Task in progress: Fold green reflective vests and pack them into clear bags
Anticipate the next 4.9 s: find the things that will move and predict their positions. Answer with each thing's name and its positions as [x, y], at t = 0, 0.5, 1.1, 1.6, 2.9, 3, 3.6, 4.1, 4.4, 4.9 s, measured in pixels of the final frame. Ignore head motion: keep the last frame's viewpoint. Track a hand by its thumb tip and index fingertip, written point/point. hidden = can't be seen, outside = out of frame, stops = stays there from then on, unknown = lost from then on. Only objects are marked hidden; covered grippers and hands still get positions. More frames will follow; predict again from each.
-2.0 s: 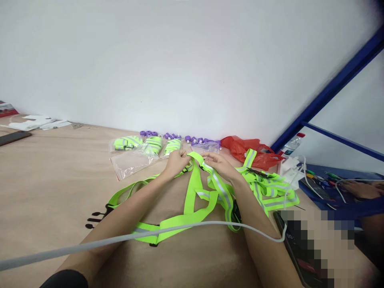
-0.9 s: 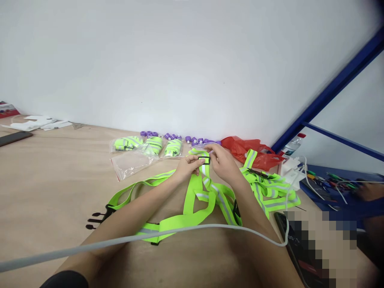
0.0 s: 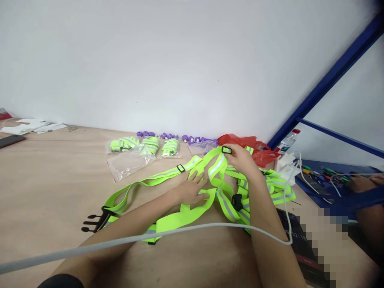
green reflective strap vest with black buckles: [186, 206] [186, 209] [188, 210] [192, 210] [195, 202] [196, 201] [196, 201] [195, 204] [197, 206] [198, 208]
left hand: [210, 197]/[210, 179] [207, 196]/[208, 183] [207, 196]/[210, 186] [207, 195]/[210, 186] [204, 172]/[203, 165] [208, 171]/[207, 165] [214, 166]/[212, 162] [215, 160]/[213, 161] [217, 167]/[217, 162] [219, 146]/[211, 147]
right hand: [226, 154]/[221, 146] [225, 154]/[222, 146] [225, 159]/[222, 156] [240, 205]/[234, 199] [286, 231]/[284, 218] [286, 232]/[282, 218] [280, 232]/[274, 219] [281, 246]/[280, 229] [286, 241]/[285, 231] [272, 248]/[269, 235]

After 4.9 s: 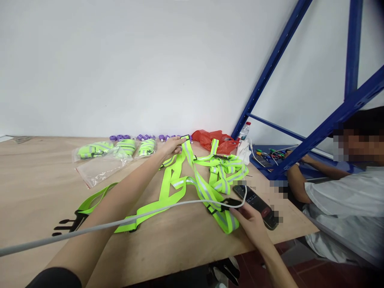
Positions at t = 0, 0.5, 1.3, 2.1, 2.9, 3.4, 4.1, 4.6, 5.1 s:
left hand: [188, 139]/[182, 142] [184, 130]/[185, 133] [183, 127]/[185, 129] [181, 127]/[184, 129] [205, 115]/[202, 120] [208, 127]/[202, 125] [189, 132]/[183, 132] [185, 144]/[185, 145] [185, 148]/[183, 148]
right hand: [229, 208]/[228, 200] [239, 228]/[240, 229] [226, 249]/[212, 241] [216, 219]/[215, 205] [193, 199]/[190, 195] [179, 192]/[184, 190] [197, 194]/[196, 188] [198, 200]/[194, 188] [197, 200]/[194, 189]

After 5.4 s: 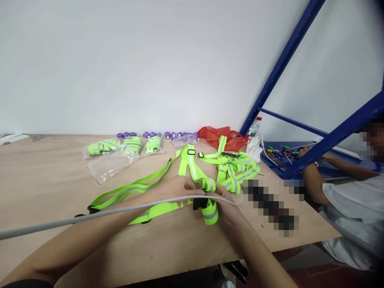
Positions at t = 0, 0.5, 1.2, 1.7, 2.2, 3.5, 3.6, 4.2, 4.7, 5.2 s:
green reflective strap vest with black buckles: [181, 184] [179, 182] [181, 186] [182, 187] [182, 187] [183, 190] stops
left hand: [205, 190]/[195, 199] [204, 188]/[194, 198] [194, 190]/[187, 199] [191, 194]/[190, 200] [192, 197]/[189, 203] [188, 196]/[189, 203] [188, 196]/[189, 203] [185, 200]/[175, 204] [186, 204]/[178, 200] [186, 234]/[190, 211]
right hand: [203, 192]/[202, 184] [201, 212]/[213, 184] [222, 202]/[223, 191] [231, 201]/[224, 196] [235, 198]/[232, 196] [242, 204]/[245, 214] [241, 203]/[242, 214] [228, 198]/[226, 188] [210, 202]/[212, 181] [180, 165]/[172, 158]

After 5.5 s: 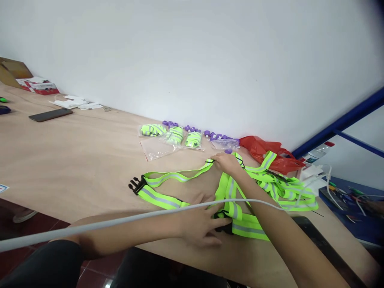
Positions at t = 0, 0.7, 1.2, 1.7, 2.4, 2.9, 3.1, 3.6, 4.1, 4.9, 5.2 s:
left hand: [224, 247]/[232, 221] [224, 246]/[231, 218] [224, 236]/[231, 222] [222, 233]/[226, 221] [221, 238]/[215, 223] [222, 234]/[221, 220] [223, 235]/[221, 220] [187, 194]/[190, 190] [146, 183]/[136, 179] [138, 183]/[135, 180] [139, 190]/[135, 183]
right hand: [216, 161]/[210, 159] [222, 160]/[215, 152] [236, 169]/[236, 168] [232, 161]/[230, 157] [234, 151]/[233, 147] [231, 160]/[230, 150] [229, 175]/[227, 163] [224, 209]/[215, 200] [203, 213]/[192, 208] [199, 218]/[192, 214] [197, 218]/[192, 214]

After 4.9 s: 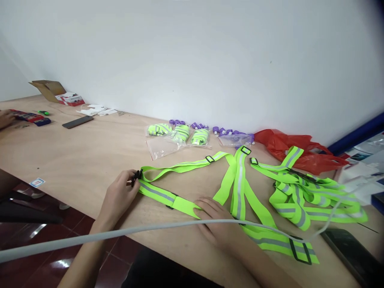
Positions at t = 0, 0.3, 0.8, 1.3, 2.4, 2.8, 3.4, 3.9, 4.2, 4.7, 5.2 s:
left hand: [140, 180]/[138, 178] [141, 187]/[139, 181] [145, 192]/[147, 179] [149, 198]/[161, 189] [150, 199]/[159, 185] [143, 194]/[154, 182] [141, 197]/[153, 184] [146, 206]/[156, 196] [146, 209]/[156, 197] [145, 210]/[155, 199] [145, 210]/[155, 202]
right hand: [199, 218]/[193, 214] [198, 218]/[193, 214] [185, 217]/[182, 212] [176, 218]/[169, 208] [176, 218]/[171, 204] [177, 219]/[174, 207] [178, 218]/[176, 206] [187, 183]/[176, 173] [175, 176]/[165, 170] [169, 169]/[173, 171] [190, 157]/[186, 158]

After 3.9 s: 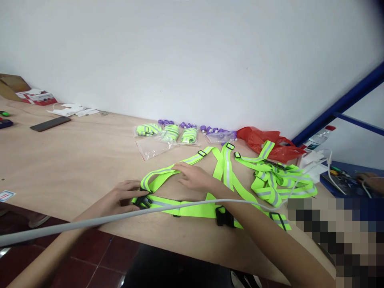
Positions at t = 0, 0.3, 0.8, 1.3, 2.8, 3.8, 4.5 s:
left hand: [141, 205]/[151, 194] [142, 208]/[151, 195] [141, 209]/[150, 198] [141, 209]/[151, 200] [179, 265]/[194, 226] [152, 192]/[159, 184] [148, 198]/[156, 180]
right hand: [180, 179]/[169, 170] [168, 174]/[157, 169] [163, 168]/[166, 169] [181, 155]/[178, 156] [216, 140]/[209, 135] [177, 230]/[172, 222] [208, 220]/[202, 205]

